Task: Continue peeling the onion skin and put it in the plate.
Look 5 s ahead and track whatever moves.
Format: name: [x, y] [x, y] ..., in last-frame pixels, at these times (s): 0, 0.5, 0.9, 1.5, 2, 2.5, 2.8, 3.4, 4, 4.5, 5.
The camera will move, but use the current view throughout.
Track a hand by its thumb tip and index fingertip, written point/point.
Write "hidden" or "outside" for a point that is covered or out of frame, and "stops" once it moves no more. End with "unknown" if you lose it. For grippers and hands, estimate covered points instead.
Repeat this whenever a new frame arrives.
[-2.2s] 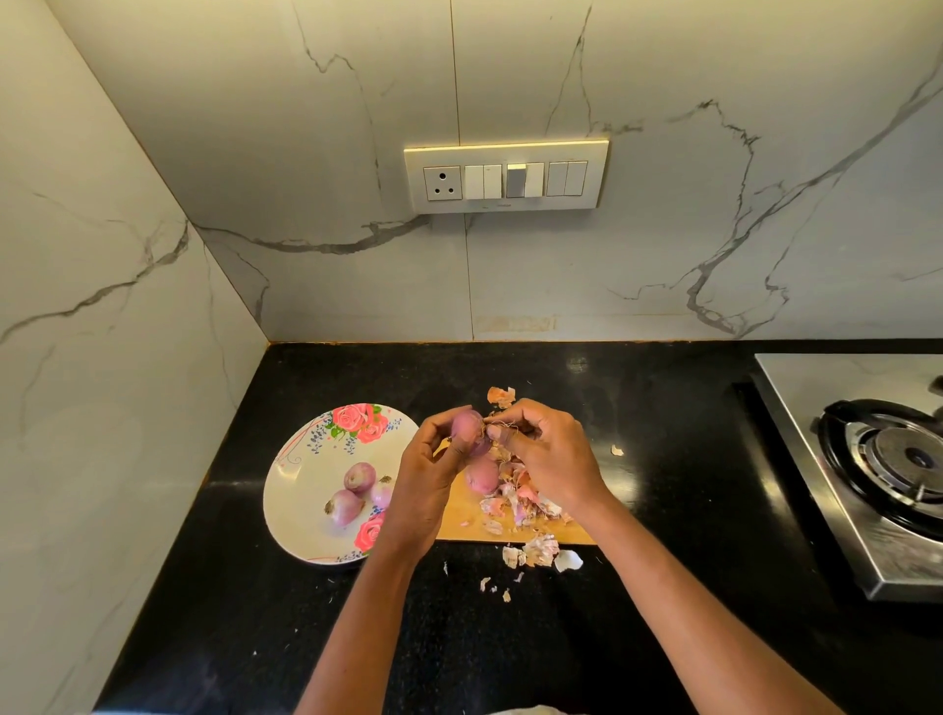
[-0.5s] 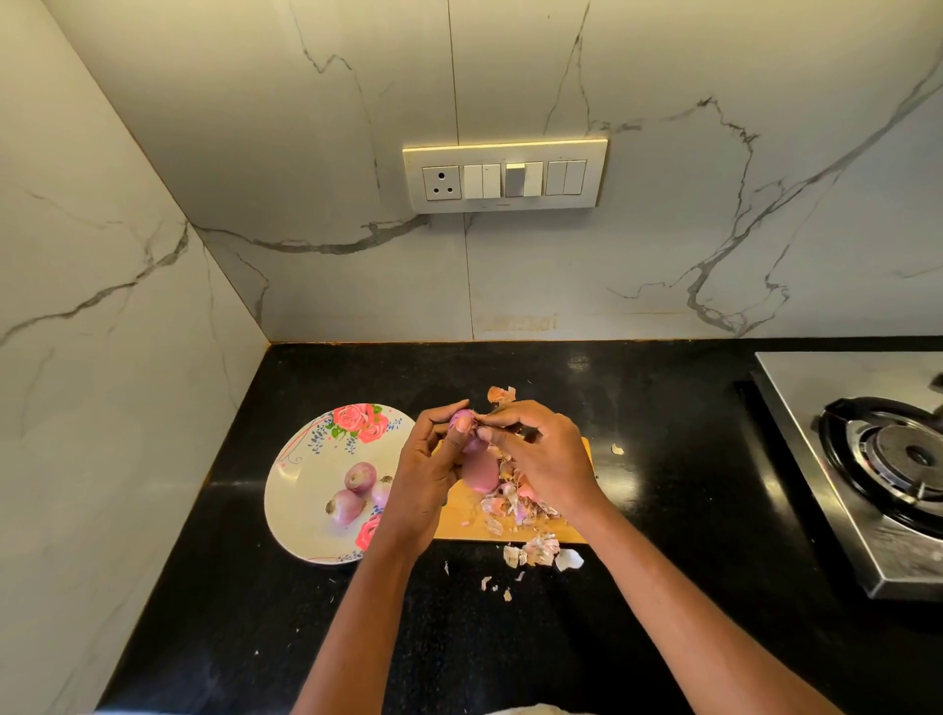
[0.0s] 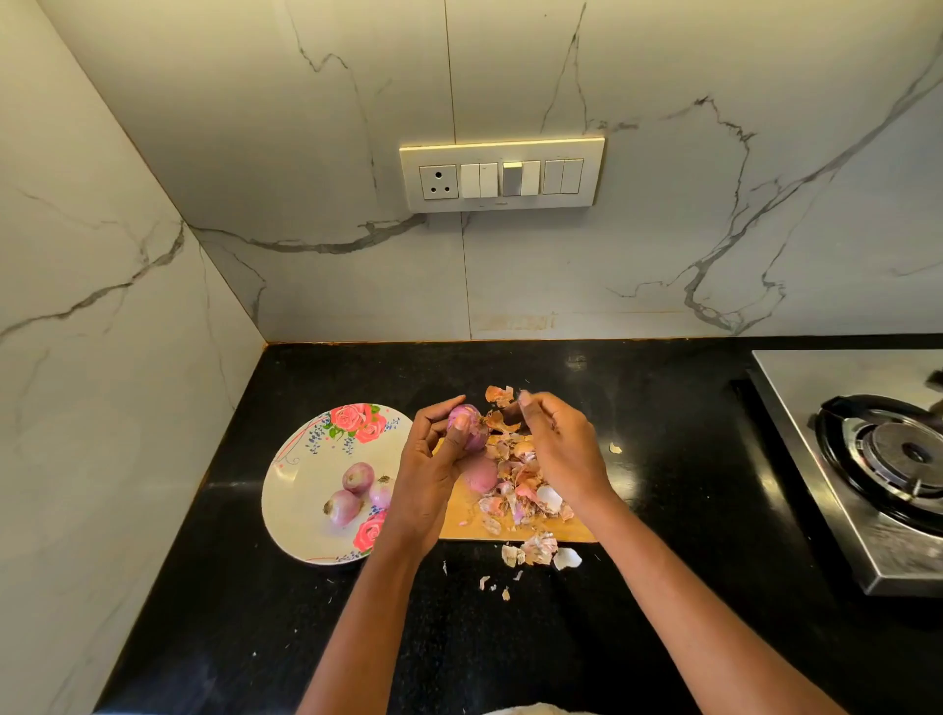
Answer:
left hand: [463, 424]/[466, 402] [465, 419]/[463, 405] [463, 423]/[461, 411] [464, 420]/[462, 407] [466, 428]/[465, 413] [458, 421]/[459, 407] [460, 428]/[464, 411] [465, 427]/[470, 409] [472, 426]/[470, 402] [483, 430]/[475, 405] [488, 423]/[468, 398]
right hand: [522, 400]/[509, 407] [477, 436]/[478, 404] [492, 428]/[488, 412] [484, 433]/[484, 414] [492, 430]/[491, 417] [484, 437]/[482, 405] [490, 437]/[488, 424] [490, 431]/[488, 417] [505, 414]/[501, 401] [504, 425]/[504, 418] [503, 421]/[499, 395]

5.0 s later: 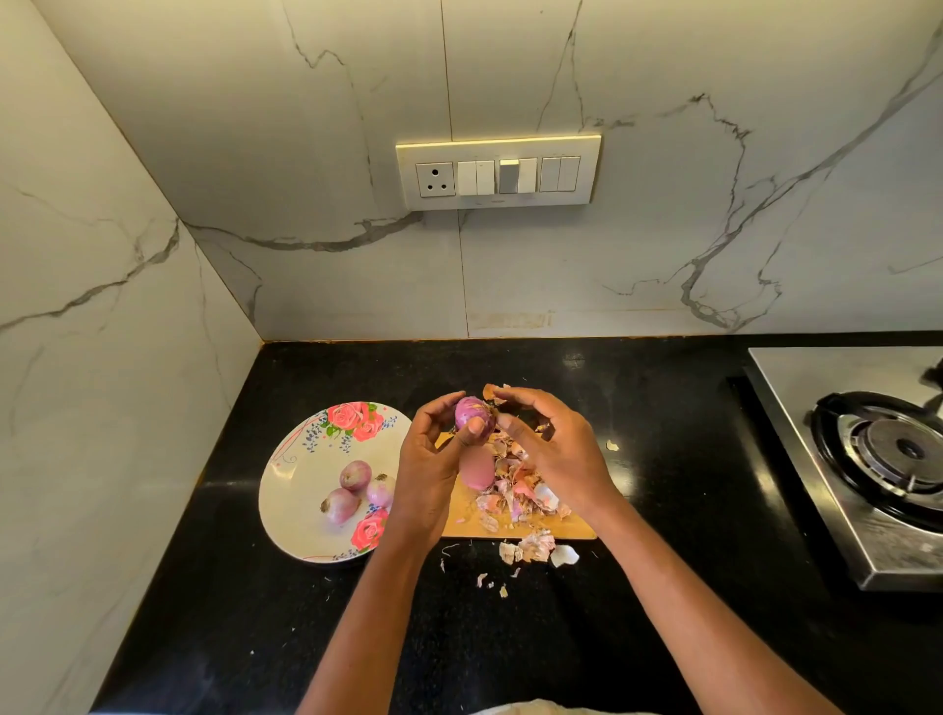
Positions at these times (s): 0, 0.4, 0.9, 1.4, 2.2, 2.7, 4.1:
left hand: [485, 421]/[465, 396] [484, 443]/[468, 405] [488, 454]/[465, 411] [486, 448]/[462, 410] [486, 452]/[461, 415] [476, 439]/[466, 413] [462, 426]/[466, 412]
right hand: [500, 418]/[496, 393] [494, 425]/[492, 408] [497, 430]/[491, 416] [492, 432]/[485, 407] [500, 434]/[495, 421] [498, 429]/[495, 415] [498, 421]/[493, 409]

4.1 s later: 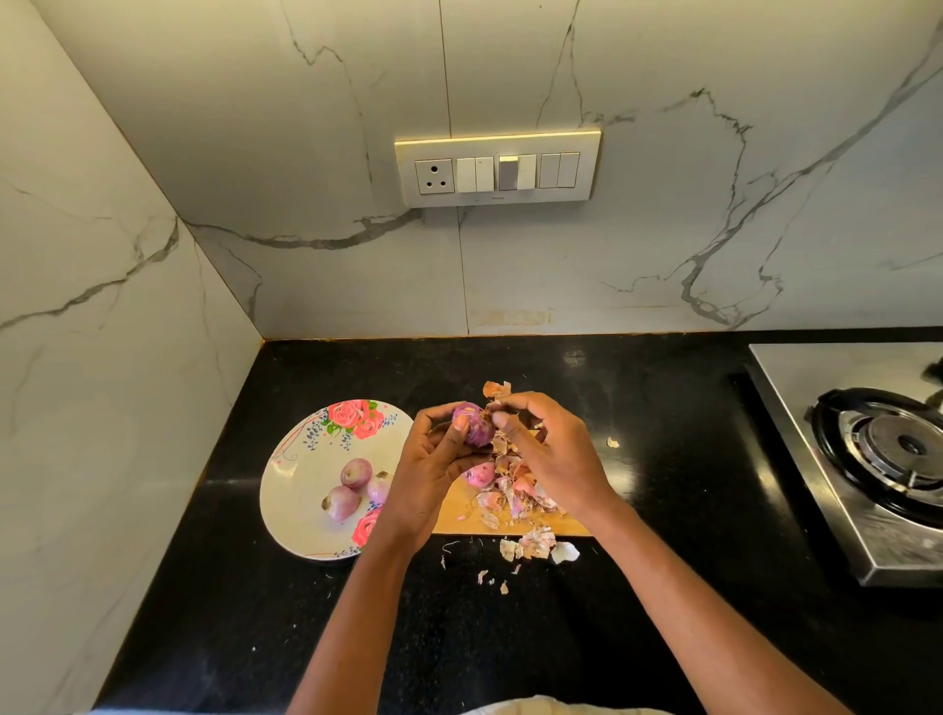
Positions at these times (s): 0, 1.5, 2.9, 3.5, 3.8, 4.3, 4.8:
left hand: [462, 422]/[466, 409] [467, 414]/[484, 410] [472, 426]/[481, 409] [471, 429]/[469, 409] [482, 430]/[472, 408] [489, 447]/[463, 409] [487, 443]/[468, 403]
right hand: [498, 417]/[493, 405] [496, 417]/[493, 397] [528, 395]/[527, 391] [493, 421]/[486, 413] [516, 411]/[507, 399] [497, 421]/[489, 408] [489, 423]/[479, 407]

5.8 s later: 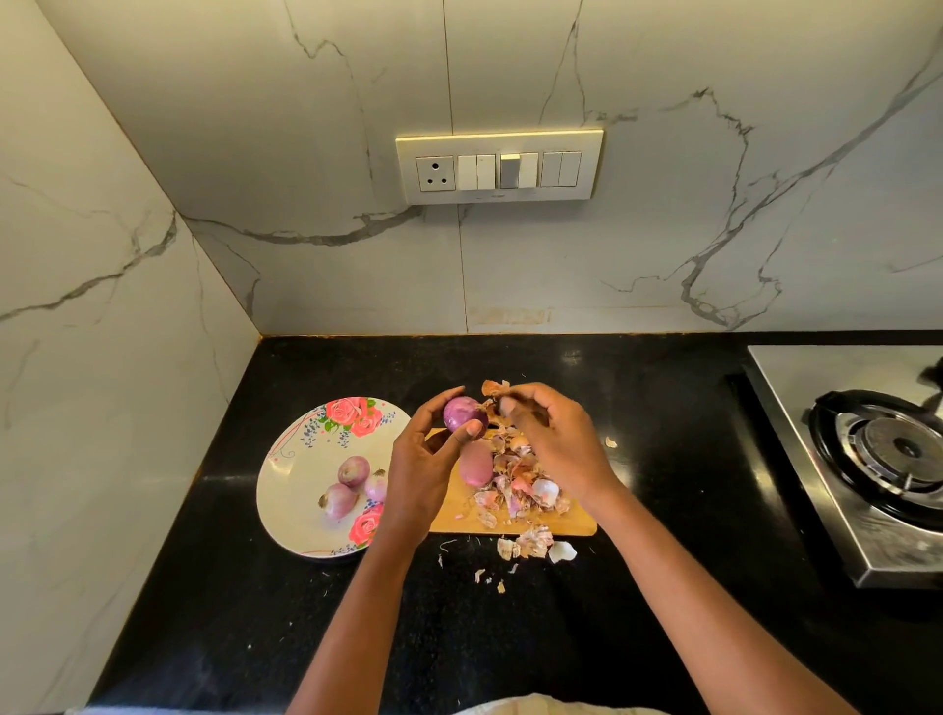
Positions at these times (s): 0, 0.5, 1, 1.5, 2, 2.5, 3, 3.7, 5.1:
small purple onion: [464, 417] [467, 428] [483, 423] [488, 398] [496, 423] [463, 415] [459, 426] [463, 417] [476, 438]
left hand: [476, 423]/[461, 388] [475, 428]/[472, 404] [472, 414]/[491, 408] [509, 420]/[484, 375] [508, 435]/[501, 398] [459, 404]/[471, 396] [459, 416]/[463, 406] [482, 431]/[452, 397] [486, 461]/[467, 412]
right hand: [506, 404]/[497, 396] [491, 429]/[488, 421] [501, 409]/[497, 404] [517, 393]/[510, 382] [555, 359]/[542, 356] [513, 407]/[510, 393] [479, 418]/[475, 410] [496, 416]/[488, 400] [498, 427]/[493, 419]

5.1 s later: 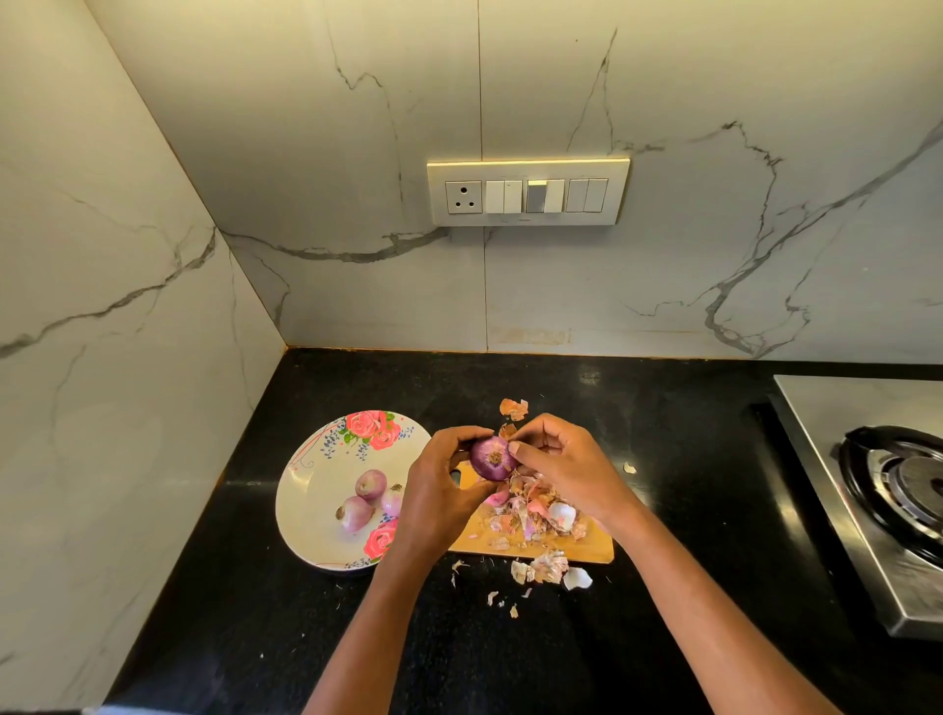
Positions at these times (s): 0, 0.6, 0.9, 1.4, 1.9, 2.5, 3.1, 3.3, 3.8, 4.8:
small purple onion: [492, 458] [468, 476] [413, 466] [396, 465] [404, 467] stops
small pinkish-red onion: [497, 497] [497, 497] [497, 497] [497, 497] [497, 497] [488, 489] [486, 468] [491, 455] [487, 452] [474, 430]
left hand: [502, 483]/[485, 433] [486, 496]/[460, 449] [387, 493]/[369, 470] [353, 499]/[344, 487] [384, 483]/[377, 469] [450, 487]/[456, 471] [450, 474]/[452, 472] [461, 456]/[473, 455] [471, 445]/[490, 444] [454, 428]/[475, 420]
right hand: [514, 449]/[509, 441] [472, 478]/[472, 456] [415, 468]/[407, 446] [404, 469]/[388, 446] [434, 455]/[425, 434] [485, 499]/[477, 465] [476, 487]/[487, 446] [481, 464]/[492, 435] [501, 442]/[496, 432] [527, 427]/[523, 411]

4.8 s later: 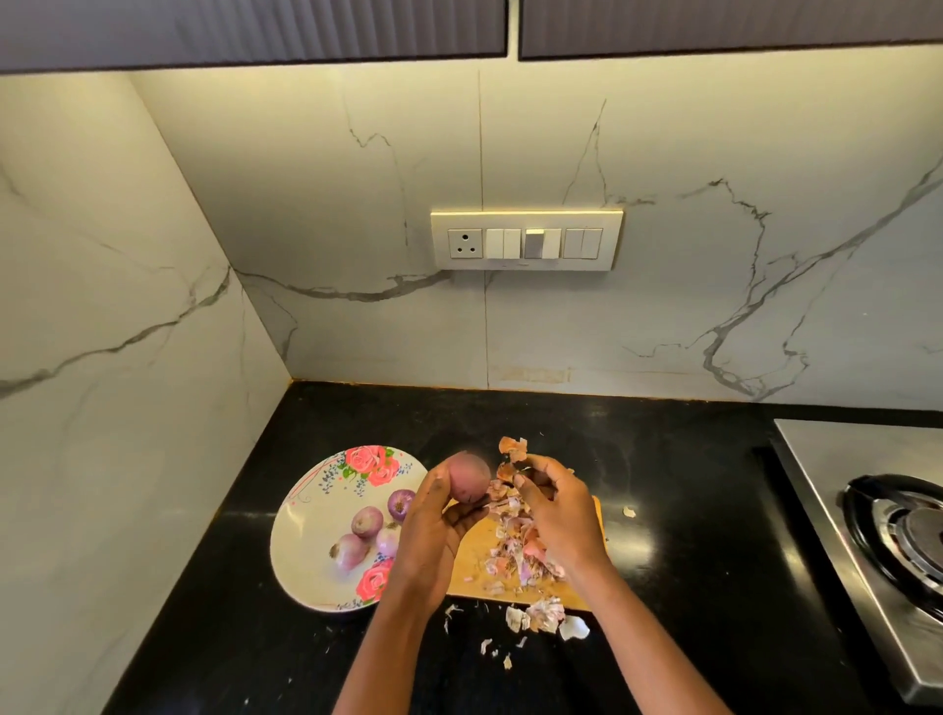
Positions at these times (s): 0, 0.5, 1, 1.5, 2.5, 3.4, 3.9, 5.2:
small pinkish-red onion: [466, 476] [463, 490] [471, 482] [468, 478] [465, 462] [473, 441] [467, 420] [480, 230]
left hand: [446, 474]/[467, 466] [463, 480]/[465, 468] [476, 476]/[470, 461] [479, 480]/[468, 449] [467, 458]/[477, 462] [472, 441]/[474, 442] [467, 415]/[473, 425] [459, 243]/[473, 255]
right hand: [519, 474]/[515, 457] [487, 494]/[486, 479] [503, 479]/[501, 463] [498, 487]/[500, 463] [492, 473]/[487, 454] [493, 461]/[494, 440] [493, 440]/[490, 424] [502, 267]/[509, 261]

